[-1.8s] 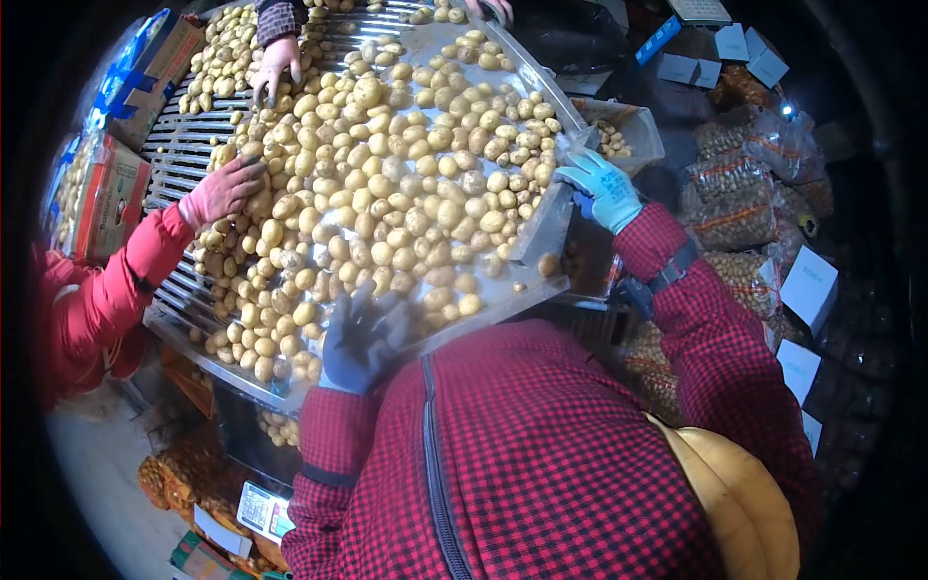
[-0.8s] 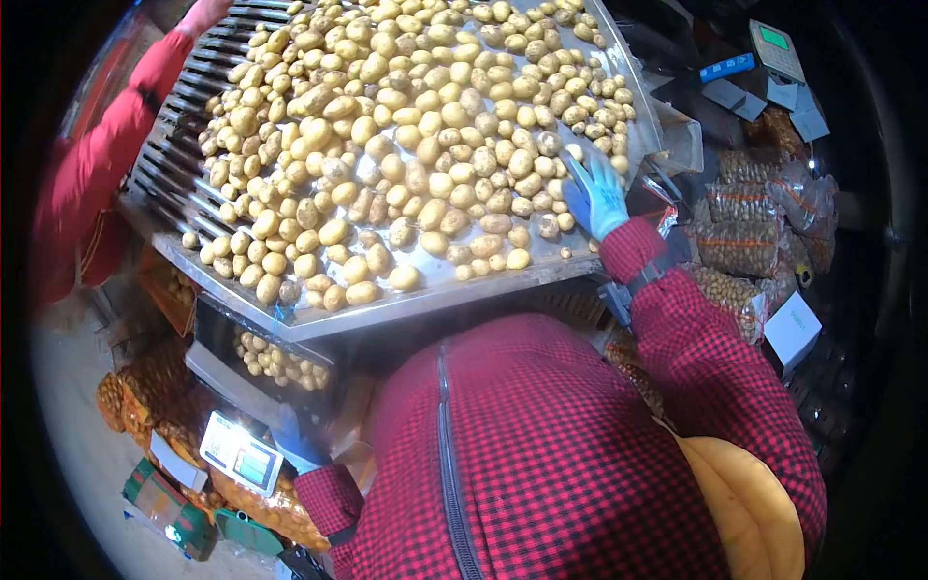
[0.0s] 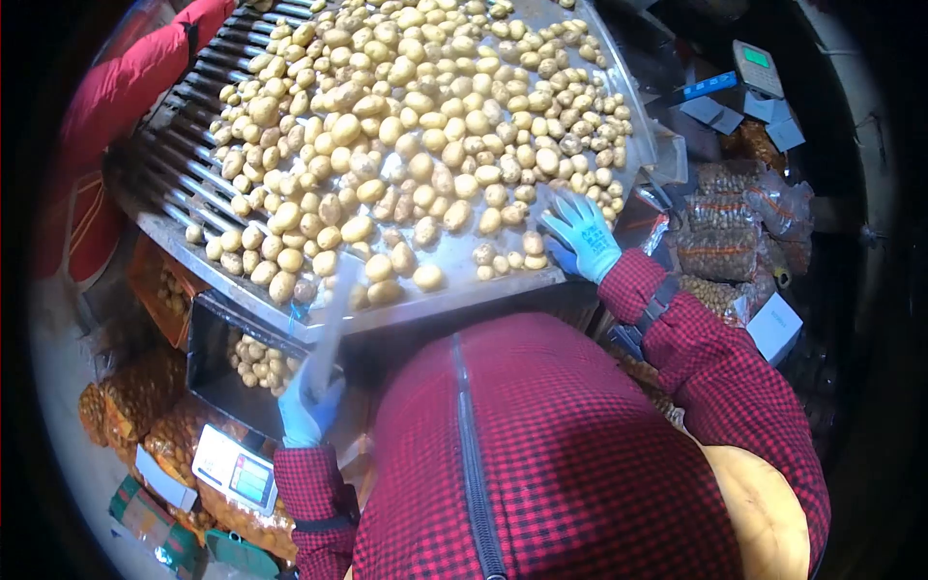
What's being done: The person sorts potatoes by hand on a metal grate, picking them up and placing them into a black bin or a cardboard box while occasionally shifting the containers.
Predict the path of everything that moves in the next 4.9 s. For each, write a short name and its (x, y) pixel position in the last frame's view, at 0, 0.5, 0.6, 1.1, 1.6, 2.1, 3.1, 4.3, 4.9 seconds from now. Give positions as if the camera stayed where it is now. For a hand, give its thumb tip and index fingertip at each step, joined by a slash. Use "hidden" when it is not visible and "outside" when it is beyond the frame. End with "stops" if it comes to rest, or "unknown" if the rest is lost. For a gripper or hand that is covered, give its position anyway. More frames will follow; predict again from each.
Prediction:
flat metal bar: (332, 326) (259, 320) (268, 307) (383, 289) (471, 277) (481, 284) stops
left hand: (334, 379)/(316, 355) (315, 363)/(309, 358) (326, 358)/(317, 355) (376, 334)/(367, 289) (474, 293)/(466, 259) (473, 283)/(480, 263) (446, 252)/(440, 246) (435, 254)/(432, 241) (427, 262)/(424, 244)
right hand: (545, 246)/(532, 223) (371, 309)/(361, 300) (392, 295)/(385, 287) (523, 252)/(511, 246) (627, 219)/(622, 203) (606, 214)/(605, 192) (599, 149)/(593, 126) (548, 107)/(544, 79) (472, 146)/(458, 111)

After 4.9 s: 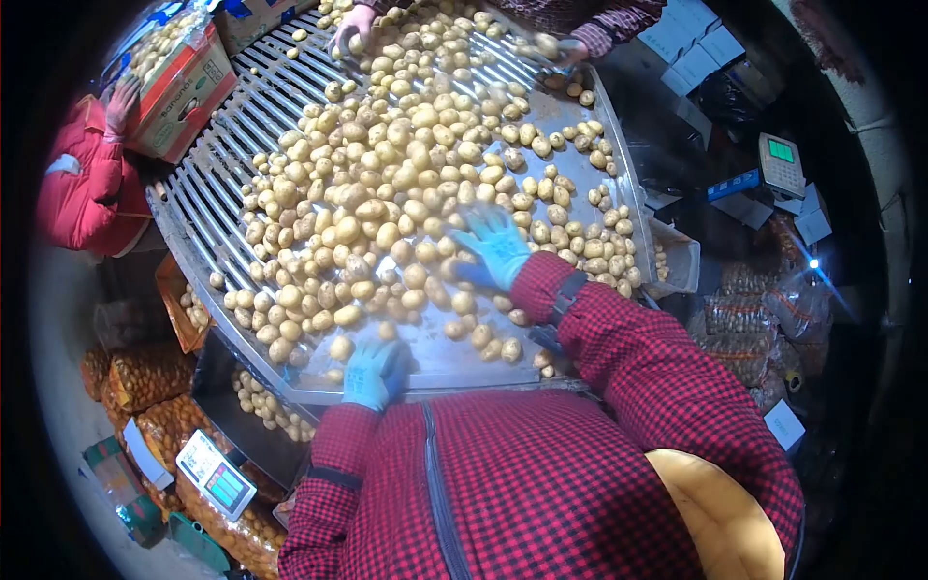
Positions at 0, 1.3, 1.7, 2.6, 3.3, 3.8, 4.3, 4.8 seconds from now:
few small potatoes: hidden hidden hidden hidden hidden hidden (436, 182) (658, 268)
left hand: (400, 361)/(401, 344) (404, 353)/(399, 344) (378, 313)/(391, 303) (323, 349)/(353, 335) (328, 350)/(352, 336) (330, 350)/(348, 334) stops
right hand: (455, 262)/(448, 225) (404, 180)/(403, 167) (424, 198)/(422, 175) (396, 173)/(381, 168) (413, 192)/(407, 185) (400, 212)/(397, 205) (437, 190)/(430, 178) (670, 248)/(662, 237)

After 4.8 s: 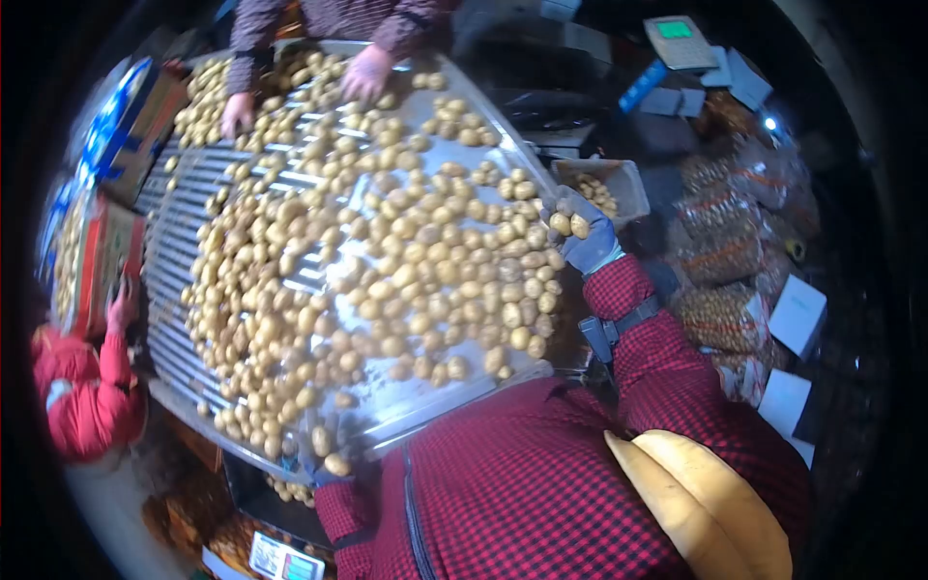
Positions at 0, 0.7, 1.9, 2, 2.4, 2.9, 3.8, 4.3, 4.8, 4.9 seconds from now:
handful of potatoes: (329, 451) (327, 449) (330, 445) (331, 441) (335, 437) (338, 435) (333, 454) (334, 447) stops
few small potatoes: (568, 223) (582, 192) hidden hidden hidden hidden hidden hidden hidden hidden
right hand: (570, 197)/(559, 189) (585, 163)/(583, 155) (431, 243)/(422, 230) (442, 250)/(435, 236) (456, 262)/(451, 248) (342, 407)/(328, 389) (315, 272)/(306, 256) (268, 340)/(249, 333) (307, 352)/(287, 348) (316, 354)/(296, 349)

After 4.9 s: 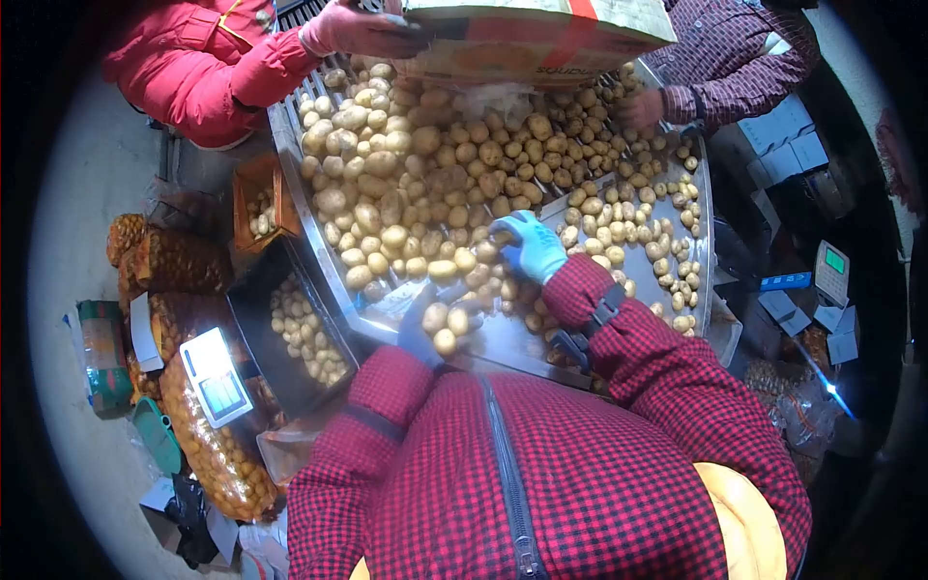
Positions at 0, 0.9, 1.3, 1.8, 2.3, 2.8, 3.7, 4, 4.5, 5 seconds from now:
red-striped cardboard banana box: (531, 35) (531, 35) (531, 35) (531, 35) (531, 35) (703, 266) (770, 443) (832, 525) outside hidden
handful of potatoes: (445, 325) (357, 338) (298, 407) (285, 357) hidden hidden hidden hidden hidden hidden
left hand: (428, 287)/(465, 284) (316, 313)/(354, 295) (267, 398)/(282, 377) (260, 347)/(278, 333) (266, 334)/(278, 334) (514, 367)/(511, 337) (600, 401)/(616, 383) (621, 402)/(637, 387) (622, 392)/(638, 379) (499, 353)/(515, 338)
right hand: (505, 249)/(493, 230) (452, 265)/(447, 250) (388, 269)/(373, 237) (354, 288)/(343, 262) (571, 373)/(585, 335) (629, 388)/(640, 374) (731, 568)/(739, 563) outside outside (677, 563)/(681, 557)

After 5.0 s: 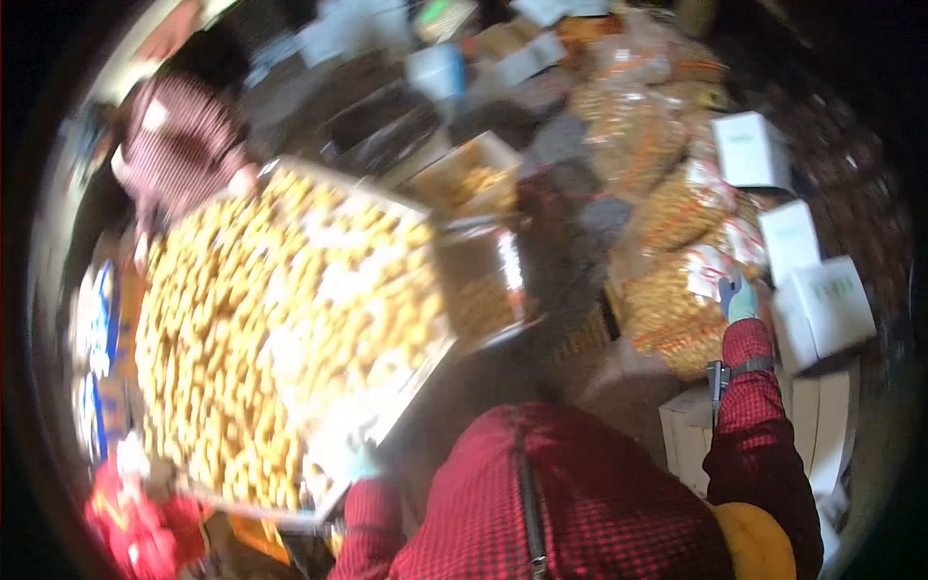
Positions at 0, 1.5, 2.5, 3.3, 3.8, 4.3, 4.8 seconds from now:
handful of potatoes: hidden hidden (302, 402) (316, 412) (297, 466) (321, 543) (333, 543)
left hand: (369, 433)/(356, 418) (342, 447)/(335, 433) (282, 382)/(307, 377) (322, 398)/(310, 372) (274, 455)/(288, 442) (298, 548)/(298, 532) (307, 545)/(315, 526)
right hand: (733, 274)/(728, 266) (440, 290)/(424, 283) (282, 337)/(277, 327) (311, 311)/(317, 308) (330, 398)/(308, 393) (336, 326)/(324, 320) (305, 382)/(298, 375)

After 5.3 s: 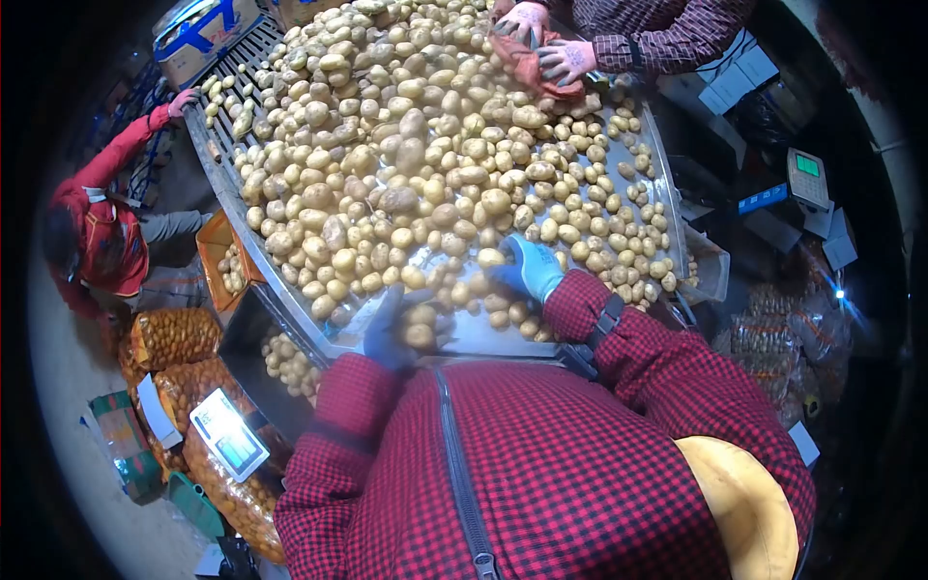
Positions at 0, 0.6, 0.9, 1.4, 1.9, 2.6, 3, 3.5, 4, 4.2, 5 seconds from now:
handful of potatoes: (419, 325) (434, 323) (430, 320) (424, 318) (422, 316) (380, 318) (343, 362) (374, 321) (330, 385) (288, 408) hidden
few yellow potatoes: hidden hidden hidden hidden hidden hidden (457, 258) (420, 279) (306, 356) (276, 382) (506, 303)
left hand: (393, 288)/(430, 294) (403, 279)/(455, 287) (402, 279)/(452, 293) (393, 277)/(440, 286) (391, 277)/(439, 288) (338, 293)/(386, 285) (301, 339)/(341, 322) (337, 301)/(382, 280) (288, 375)/(323, 352) (257, 408)/(277, 383) (289, 271)/(289, 261)
right hand: (488, 273)/(499, 253) (508, 223)/(508, 209) (503, 272)/(491, 244) (524, 242)/(526, 238) (462, 233)/(450, 206) (467, 293)/(460, 263) (450, 278)/(457, 238) (425, 269)/(396, 272) (299, 371)/(301, 359) (257, 387)/(266, 370) (483, 307)/(477, 270)

